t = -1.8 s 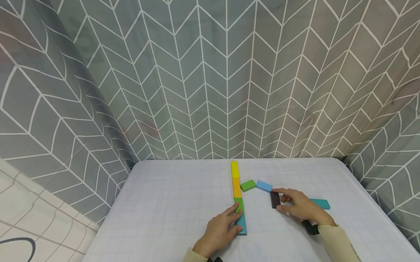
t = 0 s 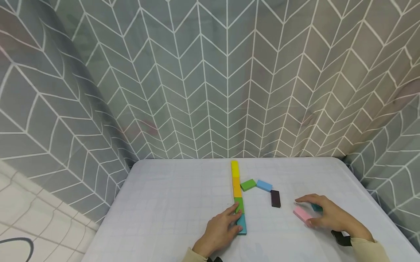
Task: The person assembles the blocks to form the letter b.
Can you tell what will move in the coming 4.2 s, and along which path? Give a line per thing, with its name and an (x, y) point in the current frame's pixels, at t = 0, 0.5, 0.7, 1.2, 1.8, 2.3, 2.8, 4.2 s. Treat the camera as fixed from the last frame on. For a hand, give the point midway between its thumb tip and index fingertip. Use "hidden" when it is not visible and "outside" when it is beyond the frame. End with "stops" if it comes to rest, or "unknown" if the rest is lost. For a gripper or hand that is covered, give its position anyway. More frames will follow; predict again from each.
pink block: (303, 215) (298, 216) (294, 215) (293, 218) (273, 220) (260, 221) (255, 221) (255, 222)
right hand: (301, 216) (298, 220) (295, 220) (296, 223) (275, 225) (262, 227) (256, 228) (329, 207)

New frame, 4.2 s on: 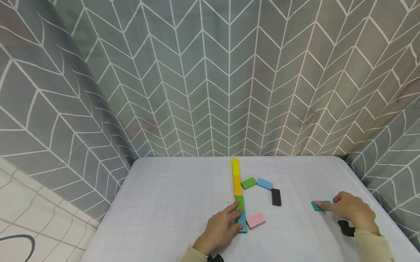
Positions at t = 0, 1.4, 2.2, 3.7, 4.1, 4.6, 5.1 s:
teal block: (322, 206) (288, 216) (272, 214) (268, 214) stops
right hand: (330, 206) (287, 219) (272, 218) (259, 221) stops

